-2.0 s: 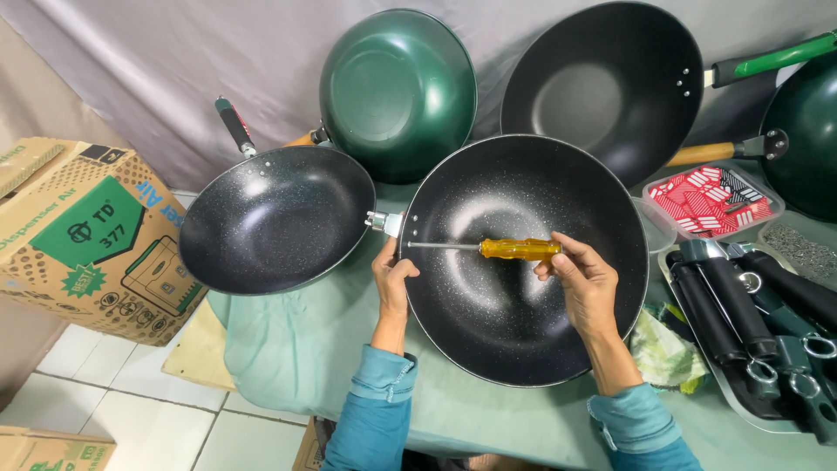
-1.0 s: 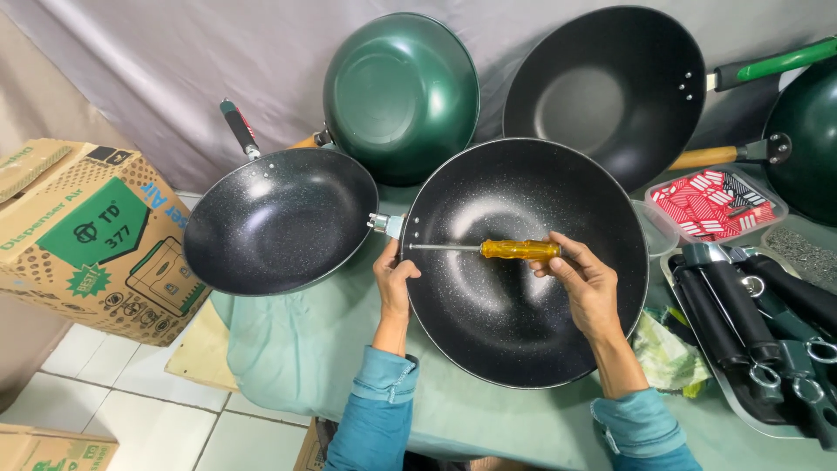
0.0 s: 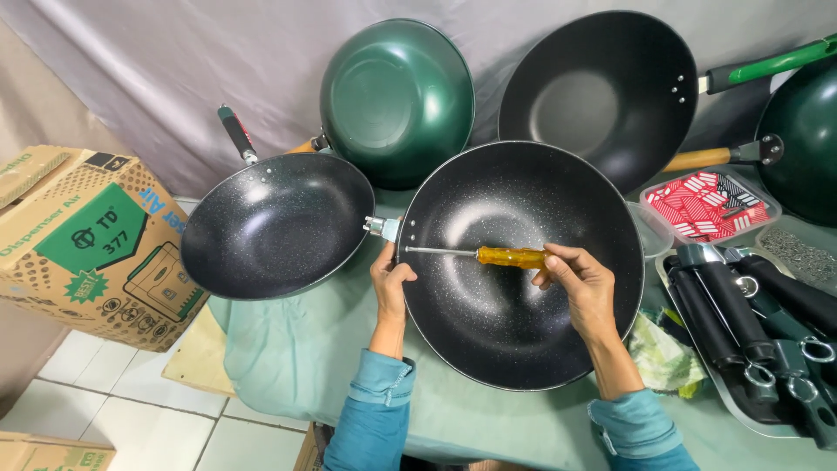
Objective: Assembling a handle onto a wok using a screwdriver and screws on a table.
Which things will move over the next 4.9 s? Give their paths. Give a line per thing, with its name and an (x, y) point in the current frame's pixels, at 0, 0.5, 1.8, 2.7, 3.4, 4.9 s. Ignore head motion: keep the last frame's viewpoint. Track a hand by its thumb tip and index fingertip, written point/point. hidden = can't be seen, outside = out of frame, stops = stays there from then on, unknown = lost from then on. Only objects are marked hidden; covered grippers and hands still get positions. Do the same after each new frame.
left hand: (416, 274)/(407, 221) (416, 274)/(407, 221) (413, 277)/(401, 233) (411, 277)/(399, 233) (413, 276)/(401, 228) (409, 274)/(402, 247)
right hand: (549, 260)/(547, 245) (544, 259)/(545, 245) (550, 264)/(552, 244) (547, 264)/(548, 251) (547, 257)/(545, 263) (543, 250)/(541, 242)

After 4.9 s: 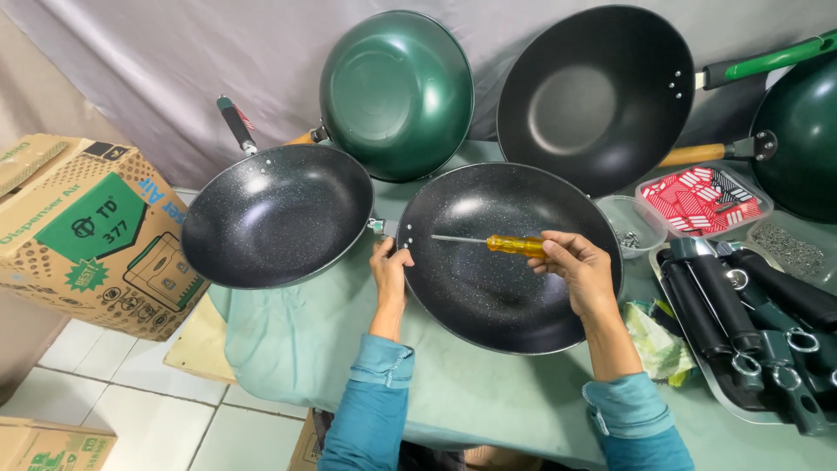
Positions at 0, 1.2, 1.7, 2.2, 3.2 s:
yellow-handled screwdriver: (501, 243) (717, 355) (633, 351) (604, 339) (604, 339)
left hand: (410, 265)/(403, 239) (647, 369)/(661, 340) (626, 380)/(640, 358) (578, 376)/(607, 360) (507, 358)/(536, 341)
right hand: (545, 242)/(543, 235) (750, 390)/(767, 384) (638, 383)/(649, 370) (625, 353)/(630, 334) (600, 349)/(606, 319)

